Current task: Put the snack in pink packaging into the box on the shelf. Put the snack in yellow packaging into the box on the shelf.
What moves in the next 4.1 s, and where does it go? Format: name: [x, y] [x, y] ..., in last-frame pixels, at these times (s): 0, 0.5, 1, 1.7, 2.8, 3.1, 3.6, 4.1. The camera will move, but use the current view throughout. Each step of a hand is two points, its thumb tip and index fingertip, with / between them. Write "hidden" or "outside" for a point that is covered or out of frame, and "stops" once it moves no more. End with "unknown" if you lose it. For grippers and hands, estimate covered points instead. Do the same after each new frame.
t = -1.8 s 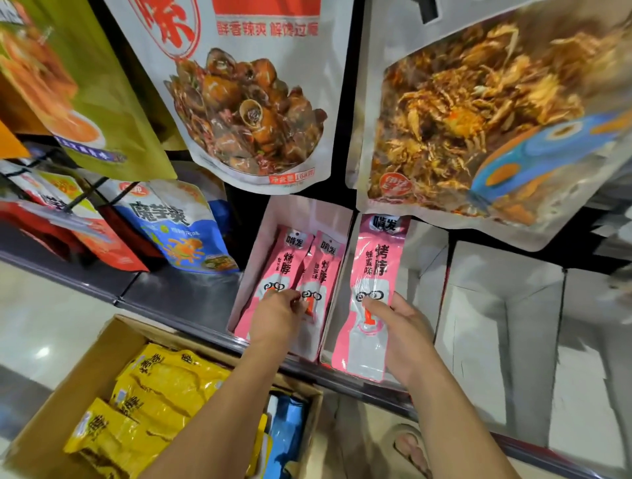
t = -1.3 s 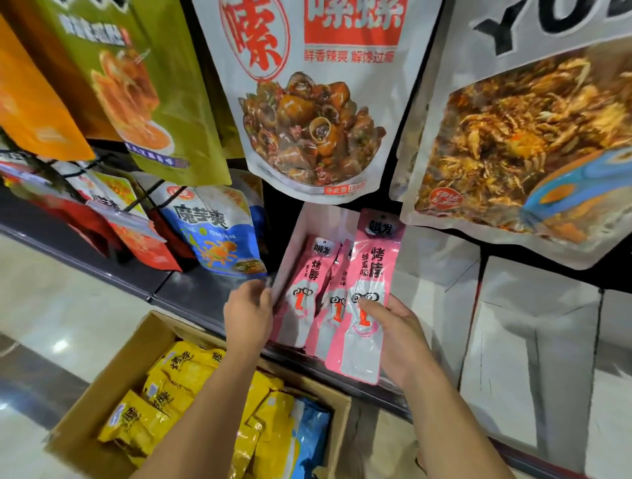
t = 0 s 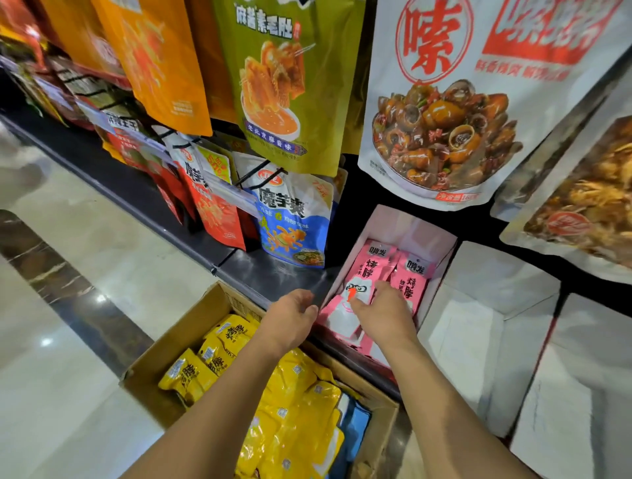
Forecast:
yellow snack packet: [196, 383] [196, 383] [196, 383] [202, 408] [202, 424] [191, 423] [163, 421] [185, 399]
yellow snack packet: hidden hidden hidden hidden hidden hidden [262, 365] [248, 349]
left hand: [314, 305]/[311, 292] [221, 387]/[209, 363] [241, 392]/[186, 378] [223, 406]/[180, 394] [161, 376]/[165, 368] [113, 366]/[117, 363] [115, 373]/[120, 374] [126, 334]/[135, 335]
right hand: [353, 296]/[374, 282] [287, 352]/[300, 317] [259, 388]/[271, 344] [243, 395]/[254, 355] [241, 377]/[255, 341] [220, 385]/[231, 347] [230, 418]/[211, 383] [244, 364]/[256, 350]

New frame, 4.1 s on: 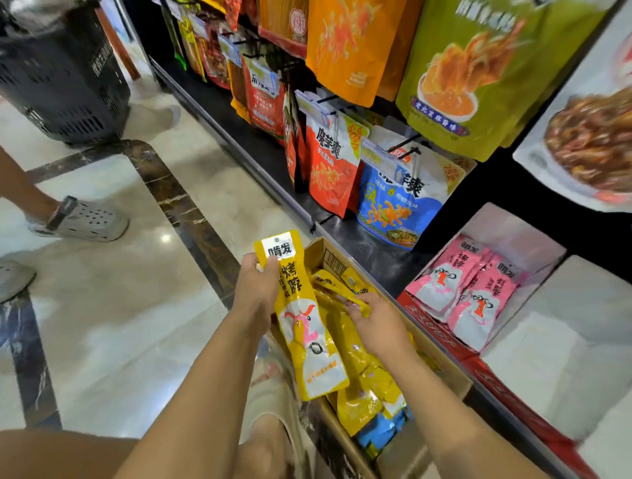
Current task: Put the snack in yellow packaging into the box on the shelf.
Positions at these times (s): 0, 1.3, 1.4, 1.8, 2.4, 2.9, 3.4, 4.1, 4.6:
yellow snack packet: [301, 316] [592, 363] [598, 365] [569, 375] [553, 373] [552, 367] [552, 361] stops
yellow snack packet: [346, 296] outside outside outside outside [596, 360] [513, 334] stops
left hand: [276, 251]/[277, 256] [598, 348]/[593, 345] [610, 349]/[600, 348] [580, 354]/[576, 349] [559, 354]/[544, 336] [514, 313]/[513, 302] [513, 311]/[507, 299] [487, 315]/[467, 306] [368, 334]/[351, 311]
right hand: [349, 304]/[355, 298] outside outside outside outside [598, 366]/[595, 355] [515, 331]/[528, 332] [516, 344]/[531, 334] [413, 336]/[427, 312]

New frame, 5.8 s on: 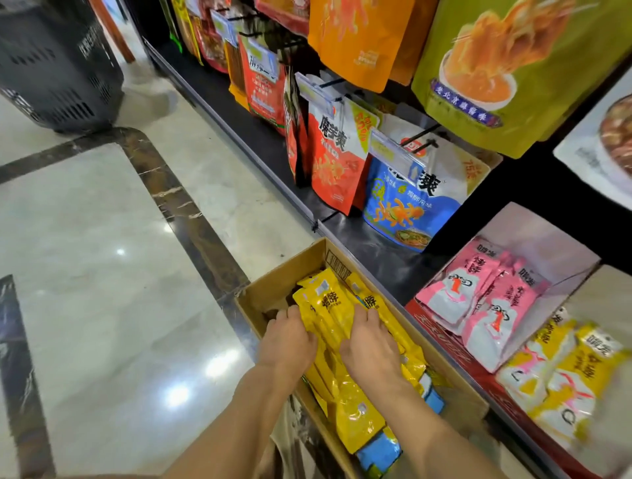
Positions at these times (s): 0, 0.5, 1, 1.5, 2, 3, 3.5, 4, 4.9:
yellow snack packet: [321, 370] [330, 377] [346, 361] [439, 327] [552, 373] [585, 390] [581, 381] stops
yellow snack packet: [341, 331] [396, 329] [423, 334] [529, 383] outside outside outside [558, 352] [538, 347]
left hand: [309, 328]/[301, 315] [359, 359]/[306, 335] [352, 355]/[329, 326] [450, 318]/[442, 295] [569, 370]/[559, 362] [597, 403]/[575, 387] [537, 340]/[538, 325] [519, 330]/[517, 315] [516, 349]/[492, 317]
right hand: [344, 337]/[356, 305] [393, 347]/[409, 303] [399, 356]/[432, 310] [522, 373]/[504, 352] outside outside outside [562, 339]/[566, 342] [549, 356]/[562, 343]

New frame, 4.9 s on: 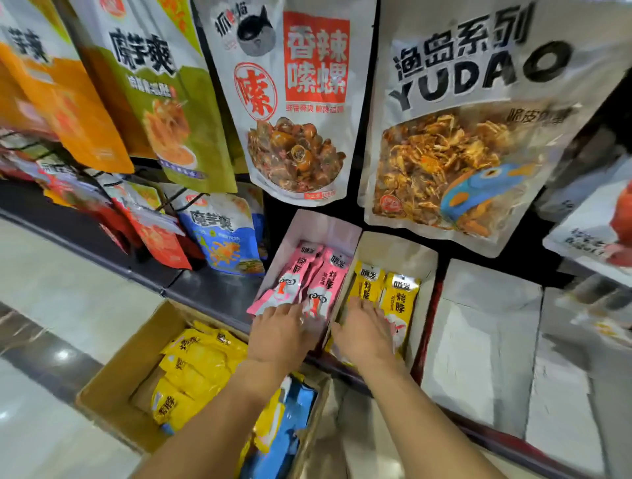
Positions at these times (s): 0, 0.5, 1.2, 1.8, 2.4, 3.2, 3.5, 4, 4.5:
yellow snack packet: hidden hidden [182, 415] [188, 401] [209, 397] [249, 356] [322, 335] [379, 322] [395, 324]
yellow snack packet: hidden hidden [215, 376] [219, 362] [256, 330] [348, 346] [405, 339] [454, 339] [443, 338]
left hand: [311, 324]/[301, 306] [202, 385]/[191, 363] [160, 402]/[155, 391] [208, 376]/[172, 376] [224, 371]/[192, 374] [256, 345]/[249, 343] [334, 330]/[324, 324] [390, 324]/[380, 321] [396, 327]/[390, 316]
right hand: [338, 317]/[351, 302] [246, 368]/[260, 331] [188, 388]/[203, 348] [211, 360]/[217, 345] [262, 348]/[268, 332] [337, 329]/[338, 326] [399, 327]/[395, 322] [450, 328]/[447, 323] [439, 326]/[436, 320]

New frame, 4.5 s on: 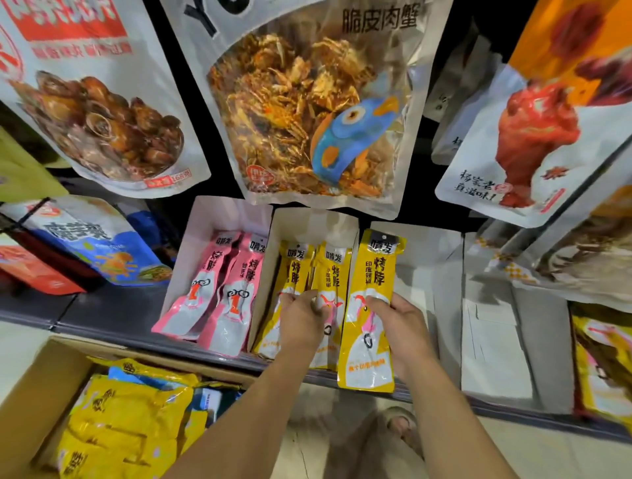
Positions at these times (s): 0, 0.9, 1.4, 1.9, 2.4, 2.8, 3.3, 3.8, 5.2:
yellow snack packet: [370, 311] [291, 298] [283, 303] [287, 297] stops
yellow snack packet: hidden hidden hidden hidden hidden outside outside [112, 478] [111, 407]
yellow snack packet: hidden hidden hidden hidden hidden [114, 448] [114, 448] [136, 441] [204, 356]
left hand: [327, 307]/[321, 296] [259, 304]/[259, 300] [253, 310]/[254, 298] [199, 362]/[194, 339] [66, 476]/[54, 452] outside/[38, 476] [83, 466]/[71, 453] [104, 462]/[83, 465] [110, 400]/[103, 396]
right hand: [364, 299]/[361, 293] [288, 292]/[295, 290] [277, 298]/[304, 285] [241, 336]/[257, 310] [127, 439]/[142, 385] [102, 468]/[104, 410] [128, 436]/[129, 405] [134, 430]/[138, 388] [194, 369]/[188, 366]

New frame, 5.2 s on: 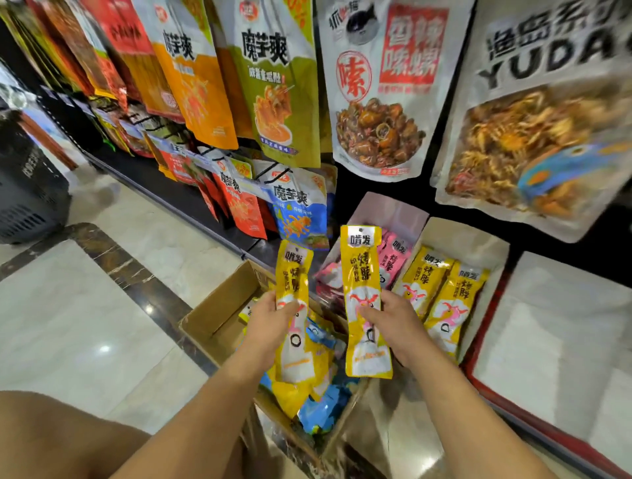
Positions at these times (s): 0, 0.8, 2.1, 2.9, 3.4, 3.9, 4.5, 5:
yellow snack packet: [293, 311] [429, 299] [457, 301] stops
yellow snack packet: [364, 301] [503, 320] [426, 295] [413, 292] stops
yellow snack packet: hidden [271, 336] [271, 336] [271, 336] [271, 336] [271, 336] [259, 345] [227, 354]
left hand: [304, 303]/[298, 300] [434, 296]/[433, 295] [395, 284]/[395, 285] [386, 291]/[385, 281] [290, 325]/[280, 305] [272, 348]/[257, 343] [277, 352]/[264, 352] [227, 337]/[225, 344]
right hand: [356, 307]/[354, 303] [500, 314]/[499, 306] [427, 285]/[430, 291] [417, 278]/[433, 274] [332, 316]/[342, 292] [292, 346]/[298, 318] [290, 343]/[297, 315] [278, 365]/[285, 331]

